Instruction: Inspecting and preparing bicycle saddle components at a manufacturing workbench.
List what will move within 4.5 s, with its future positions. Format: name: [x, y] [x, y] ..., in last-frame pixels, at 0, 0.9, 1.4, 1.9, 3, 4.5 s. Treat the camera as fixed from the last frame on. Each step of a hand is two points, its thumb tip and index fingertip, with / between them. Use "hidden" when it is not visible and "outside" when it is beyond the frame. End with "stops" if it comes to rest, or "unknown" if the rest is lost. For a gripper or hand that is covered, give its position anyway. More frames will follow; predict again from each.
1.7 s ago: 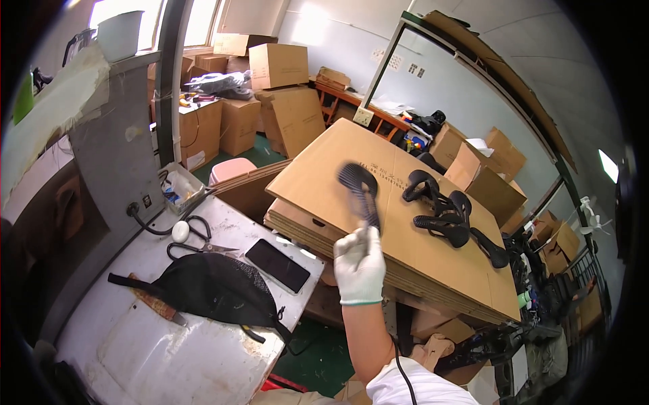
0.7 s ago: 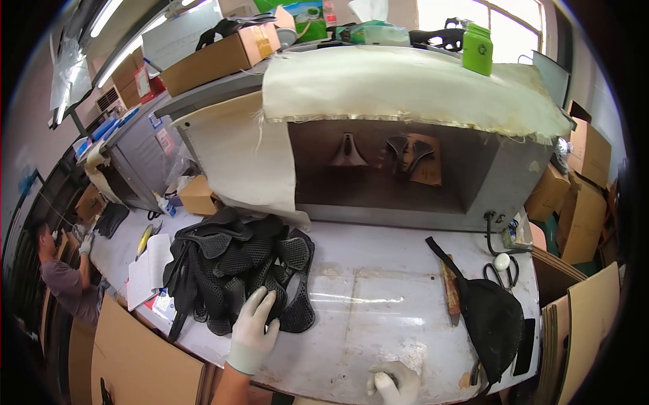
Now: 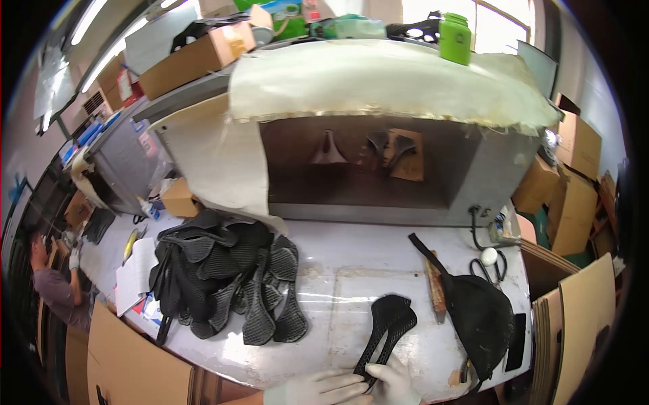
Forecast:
black honeycomb saddle pad: [388, 326] [367, 327] [451, 290] [416, 155] hidden [392, 151]
black honeycomb saddle pad: [389, 149] [386, 156] [367, 243] [349, 330] stops
black saddle shell with rails: [328, 150] [328, 150] [328, 150] [328, 150] [354, 318] [422, 356]
black saddle shell with rails: [101, 396] [101, 396] [101, 396] [101, 396] [101, 396] [323, 166]
left hand: outside/[361, 395] [401, 181]/[385, 163] [350, 299]/[336, 262] [314, 377]/[298, 356] [186, 399]/[180, 397] [297, 196]/[306, 197]
right hand: [367, 370]/[355, 359] [420, 360]/[414, 362] [493, 334]/[478, 330] [419, 171]/[412, 174] [424, 314]/[414, 295] [433, 373]/[438, 361]

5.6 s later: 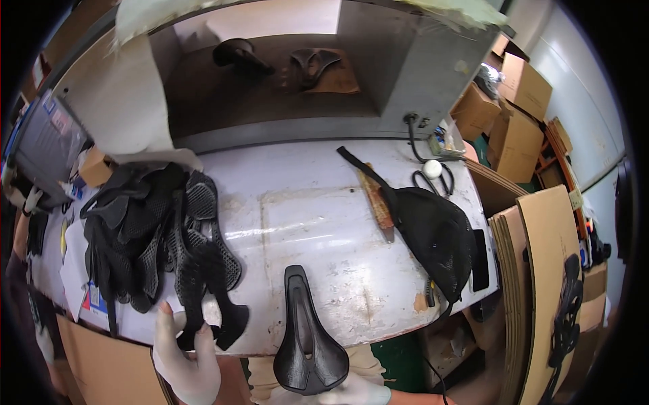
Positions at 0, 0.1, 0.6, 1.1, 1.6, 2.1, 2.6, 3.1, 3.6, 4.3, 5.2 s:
black honeycomb saddle pad: [211, 306] [221, 308] [298, 319] [298, 321] [302, 322] [303, 322] [307, 340] [316, 343] [317, 341] [314, 342] [306, 345]
black saddle shell with rails: [306, 339] [306, 338] [299, 337] [299, 334] [302, 332] [303, 340] [305, 351] stops
left hand: [194, 333]/[159, 299] [205, 346]/[171, 319] [297, 351]/[279, 307] [295, 338]/[281, 301] [296, 342]/[289, 307] [301, 342]/[289, 306] [296, 323]/[296, 286] [295, 319]/[298, 285] [299, 318]/[301, 285] [300, 322]/[301, 288] outside/[290, 373]
right hand: [319, 401]/[309, 389] outside/[323, 404] [322, 339]/[319, 301] [320, 335]/[317, 301] [321, 345]/[317, 308] [314, 346]/[317, 303] [322, 353]/[318, 319] [352, 397]/[333, 376] [346, 404]/[330, 374] [342, 383]/[326, 373] [343, 379]/[328, 368]

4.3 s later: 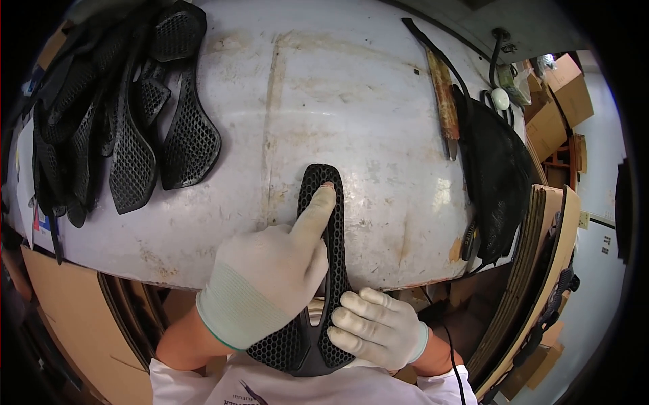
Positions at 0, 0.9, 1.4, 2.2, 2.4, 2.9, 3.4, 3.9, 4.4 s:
black honeycomb saddle pad: [327, 283] [313, 284] [314, 283] [309, 277] [306, 276] [308, 277] [302, 299] [314, 344] [300, 375]
black saddle shell with rails: [317, 304] [318, 297] [319, 298] [312, 291] [310, 291] [310, 291] [306, 311] [314, 356] [300, 351]
left hand: [310, 247]/[324, 191] [276, 373]/[284, 327] [276, 373]/[284, 330] [283, 369]/[291, 324] [278, 341]/[284, 318] [278, 343]/[294, 323] [309, 292]/[299, 257] [312, 366]/[310, 337] [291, 370]/[309, 354]
right hand: [350, 342]/[333, 329] [352, 337]/[339, 323] [350, 339]/[338, 323] [349, 339]/[334, 323] [348, 340]/[332, 323] [348, 339]/[330, 324] [343, 369]/[332, 346] [319, 380]/[319, 338] [305, 399]/[332, 366]

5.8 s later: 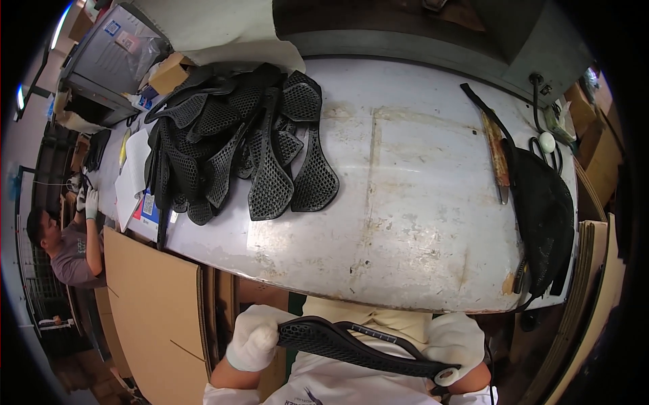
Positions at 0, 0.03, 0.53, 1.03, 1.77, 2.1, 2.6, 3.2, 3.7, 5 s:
black honeycomb saddle pad: [345, 346] [345, 347] [338, 360] [342, 357] [335, 348] [333, 351] [330, 357] [337, 351] [366, 346] [362, 340]
black saddle shell with rails: [360, 341] [360, 342] [345, 337] [349, 334] [348, 327] [346, 330] [340, 335] [345, 331] [367, 322] [366, 320]
left hand: [265, 334]/[303, 325] [266, 334]/[303, 327] [297, 378]/[307, 347] [333, 379]/[323, 347] [287, 352]/[298, 326] [298, 364]/[298, 332] [271, 365]/[286, 339] [244, 349]/[268, 324] [295, 381]/[299, 340] [273, 366]/[290, 329]
right hand: [423, 380]/[424, 351] [423, 381]/[424, 352] [381, 366]/[399, 339] [371, 358]/[397, 333] [377, 361]/[396, 331] [375, 361]/[398, 338] [376, 369]/[385, 337] [385, 369]/[387, 320] [406, 331]/[436, 294] [395, 339]/[433, 297]

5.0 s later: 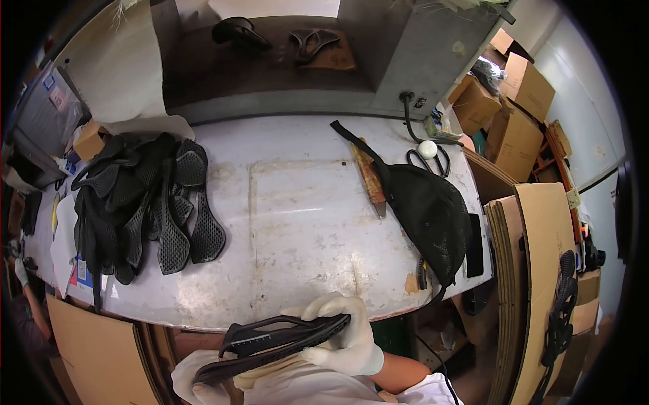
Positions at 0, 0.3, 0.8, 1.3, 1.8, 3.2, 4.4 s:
black honeycomb saddle pad: [272, 358] [271, 361] [266, 360] [262, 356] [262, 344] [246, 352] [244, 338]
black saddle shell with rails: [269, 341] [268, 344] [263, 341] [259, 337] [264, 324] [254, 323] [260, 315]
left hand: [202, 388]/[214, 361] [197, 391]/[208, 364] [185, 384]/[202, 362] [179, 372]/[196, 353] [222, 356]/[230, 336] [237, 359]/[231, 344] [264, 341]/[226, 325]
right hand: [303, 354]/[323, 311] [301, 356]/[325, 321] [302, 361]/[316, 331] [307, 354]/[309, 329] [297, 348]/[306, 311] [265, 357]/[306, 330] [267, 346]/[308, 322]

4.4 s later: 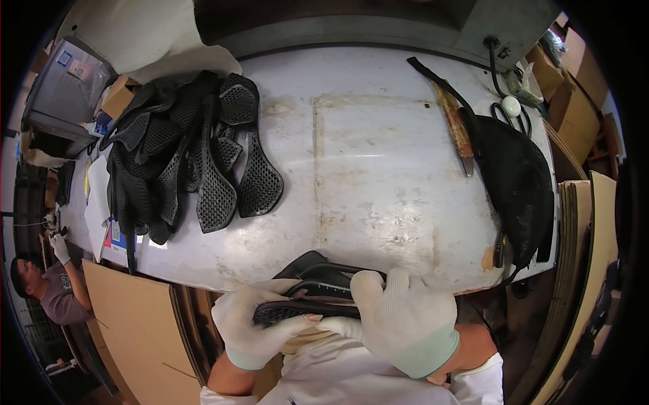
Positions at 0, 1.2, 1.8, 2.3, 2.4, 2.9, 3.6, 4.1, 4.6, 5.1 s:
black honeycomb saddle pad: [299, 312] [323, 263] [313, 257] [317, 249] [323, 252] [354, 339] [351, 369] [366, 335] [392, 334] [393, 333]
black saddle shell with rails: [322, 285] [335, 292] [333, 272] [341, 257] [345, 256] [361, 325] [358, 338] [358, 302] [369, 302] [367, 299]
left hand: [323, 316]/[279, 295] [342, 339]/[291, 243] [358, 329]/[286, 248] [336, 307]/[291, 243] [333, 300]/[298, 242] [318, 370]/[341, 338] [325, 375]/[336, 349] [357, 358]/[360, 319] [374, 359]/[380, 321] [378, 356]/[379, 324]
right hand: [325, 323]/[379, 297] [387, 302]/[338, 277] [390, 323]/[341, 287] [360, 343]/[336, 282] [357, 349]/[349, 278] [386, 362]/[385, 329] [372, 381]/[378, 349] [374, 351]/[383, 312] [380, 337]/[405, 314] [394, 335]/[399, 321]

